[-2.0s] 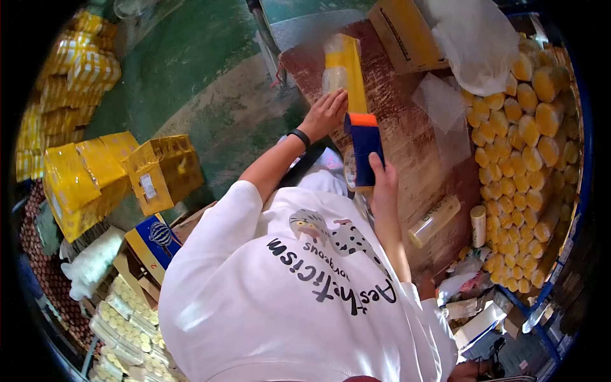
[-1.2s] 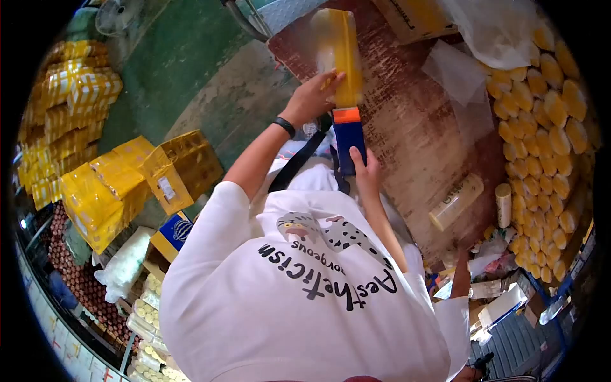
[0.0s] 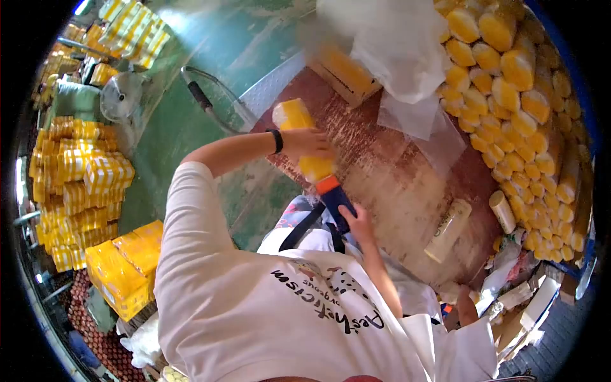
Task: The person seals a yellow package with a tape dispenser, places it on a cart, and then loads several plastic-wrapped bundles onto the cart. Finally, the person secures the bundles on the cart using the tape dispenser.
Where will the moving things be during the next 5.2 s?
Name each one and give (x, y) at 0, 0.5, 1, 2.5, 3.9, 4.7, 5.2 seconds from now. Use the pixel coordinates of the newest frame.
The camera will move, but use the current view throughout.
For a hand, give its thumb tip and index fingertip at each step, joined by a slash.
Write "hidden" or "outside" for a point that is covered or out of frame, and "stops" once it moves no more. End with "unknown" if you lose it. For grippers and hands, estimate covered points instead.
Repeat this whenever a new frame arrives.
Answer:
yellow-taped cylindrical package: (304, 137) (263, 147) (240, 150) (246, 138) (257, 143) (286, 150) (291, 155)
blue and orange tape dispenser: (336, 201) (274, 128) (259, 116) (299, 153) (298, 177) (317, 170) (351, 189)
left hand: (307, 162)/(333, 154) (264, 147)/(259, 108) (268, 142)/(255, 130) (244, 130)/(234, 121) (250, 147)/(263, 115) (268, 146)/(266, 123) (288, 166)/(300, 135)
right hand: (341, 207)/(345, 209) (271, 114)/(280, 132) (239, 97)/(250, 104) (303, 147)/(310, 155) (301, 182)/(308, 175) (320, 170)/(331, 168) (354, 189)/(362, 188)

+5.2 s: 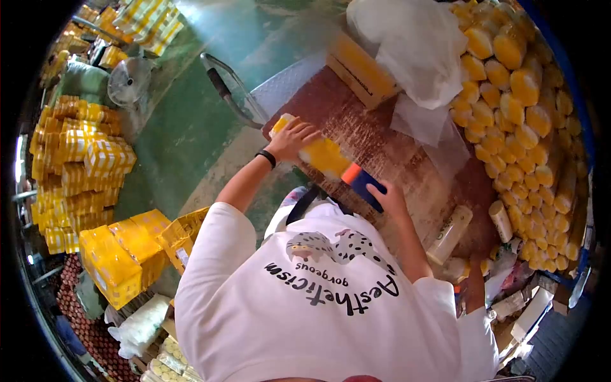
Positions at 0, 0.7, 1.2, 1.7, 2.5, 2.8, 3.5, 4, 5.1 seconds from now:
yellow-taped cylindrical package: (310, 148) (309, 147) (341, 150) (363, 162) (554, 128) (557, 113) hidden hidden hidden
blue and orange tape dispenser: (366, 185) (405, 177) (422, 199) (422, 199) (422, 199) (422, 199) (422, 199) hidden hidden
gray platform cart: (282, 91) (282, 91) (282, 91) (282, 91) (282, 91) (282, 91) (282, 91) (268, 124) (197, 124)
left hand: (305, 159)/(321, 129) (333, 177)/(356, 159) (335, 166)/(358, 130) (362, 154)/(368, 142) (371, 192)/(372, 190) (357, 211)/(356, 204) (264, 277)/(264, 279) (246, 273)/(248, 272) (142, 217)/(144, 216)
right hand: (369, 185)/(376, 185) (400, 185)/(413, 184) (352, 203)/(380, 170) (342, 187)/(356, 159) (557, 139)/(559, 143) (536, 116)/(553, 112) (267, 255)/(259, 249) (220, 105)/(221, 85) (139, 121)/(140, 121)

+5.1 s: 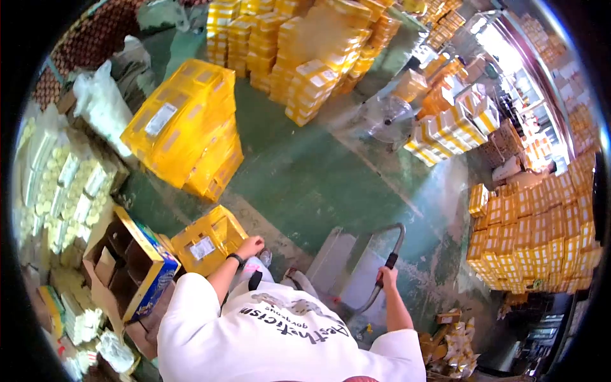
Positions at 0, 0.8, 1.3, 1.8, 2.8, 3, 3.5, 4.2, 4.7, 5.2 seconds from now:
gray platform cart: (351, 272) (312, 195) (290, 182) (297, 162) (292, 157) (287, 147) (280, 119) (263, 88) (242, 74) (235, 74)
left hand: (263, 245)/(262, 243) (316, 245)/(320, 228) (328, 217)/(326, 215) (312, 182)/(312, 181) (321, 186)/(319, 179) (316, 162)/(314, 158) (293, 121)/(291, 120) (269, 80)/(267, 79) (254, 61)/(250, 61) (248, 56)/(243, 55)
right hand: (381, 268)/(381, 272) (337, 248)/(335, 240) (346, 210)/(343, 206) (333, 189)/(329, 185) (343, 178)/(337, 177) (334, 159)/(329, 158) (312, 118)/(309, 117) (285, 74)/(283, 73) (327, 87)/(330, 83) (308, 87)/(311, 75)

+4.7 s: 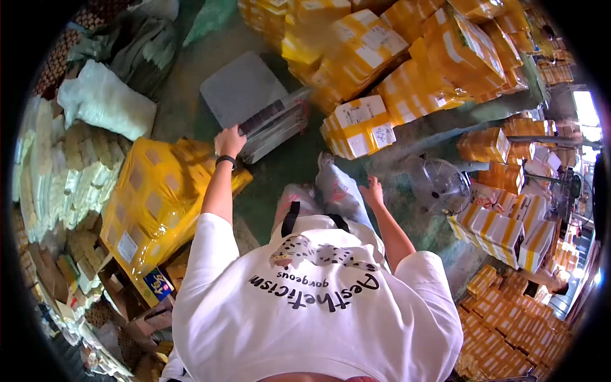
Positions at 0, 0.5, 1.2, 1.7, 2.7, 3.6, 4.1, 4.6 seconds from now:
gray platform cart: (250, 100) (244, 85) (226, 69) (194, 43) (170, 14) (176, 49) (166, 73) (160, 98)
left hand: (241, 134)/(238, 128) (236, 115)/(230, 109) (226, 106)/(221, 104) (189, 71)/(186, 69) (178, 31)/(181, 30) (128, 71)/(129, 72) (107, 120)/(109, 123) (91, 175)/(93, 176)
right hand: (360, 188)/(369, 176) (341, 155)/(354, 134) (269, 72)/(259, 49) (226, 49)/(222, 41) (203, 3)/outside (226, 15)/(232, 10) (219, 18)/(230, 8) (200, 36)/(213, 20)

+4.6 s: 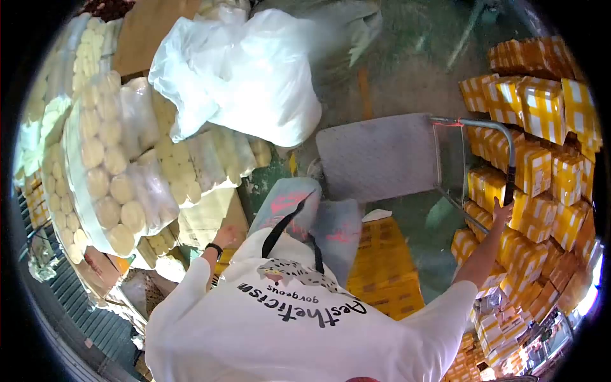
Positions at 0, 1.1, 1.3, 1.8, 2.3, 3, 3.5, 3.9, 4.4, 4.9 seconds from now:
gray platform cart: (377, 158) (340, 184) (327, 189) (304, 197) (300, 200) (291, 203) stops
left hand: (236, 231)/(238, 229) (202, 260)/(202, 258) (202, 266)/(203, 263) (190, 254)/(192, 252) (187, 279)/(188, 276) (92, 252)/(88, 244) (95, 251)/(89, 244) (96, 252)/(89, 245) (112, 264)/(107, 255) (110, 265)/(103, 254)
right hand: (495, 195)/(514, 200) (462, 211)/(474, 210) (443, 217)/(460, 222) (398, 235)/(417, 244) (388, 235)/(407, 241) (117, 231)/(121, 213) (103, 238)/(115, 235) (117, 258)/(123, 253) (119, 261)/(125, 258) (121, 260)/(128, 261)

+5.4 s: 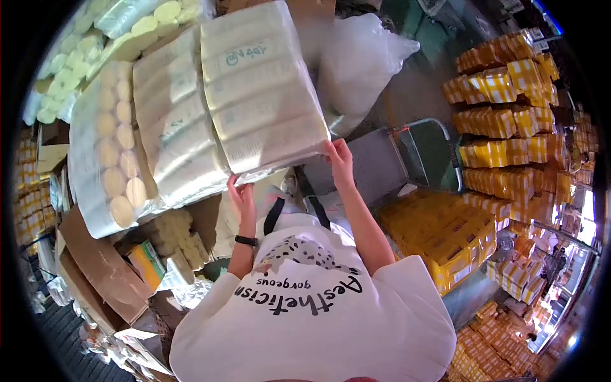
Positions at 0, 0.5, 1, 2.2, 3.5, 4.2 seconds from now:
plastic-wrapped bundle of rolls: (263, 88) (256, 94) (262, 93) (359, 189) (394, 166) (394, 166)
left hand: (248, 183)/(237, 173) (248, 175)/(250, 171) (256, 175)/(261, 181) (351, 168)/(350, 173) (382, 170)/(381, 170) (271, 162)/(268, 152)
right hand: (328, 142)/(328, 150) (325, 149)/(325, 144) (350, 139)/(349, 148) (403, 202)/(400, 207) (407, 203)/(404, 203) (364, 176)/(361, 174)

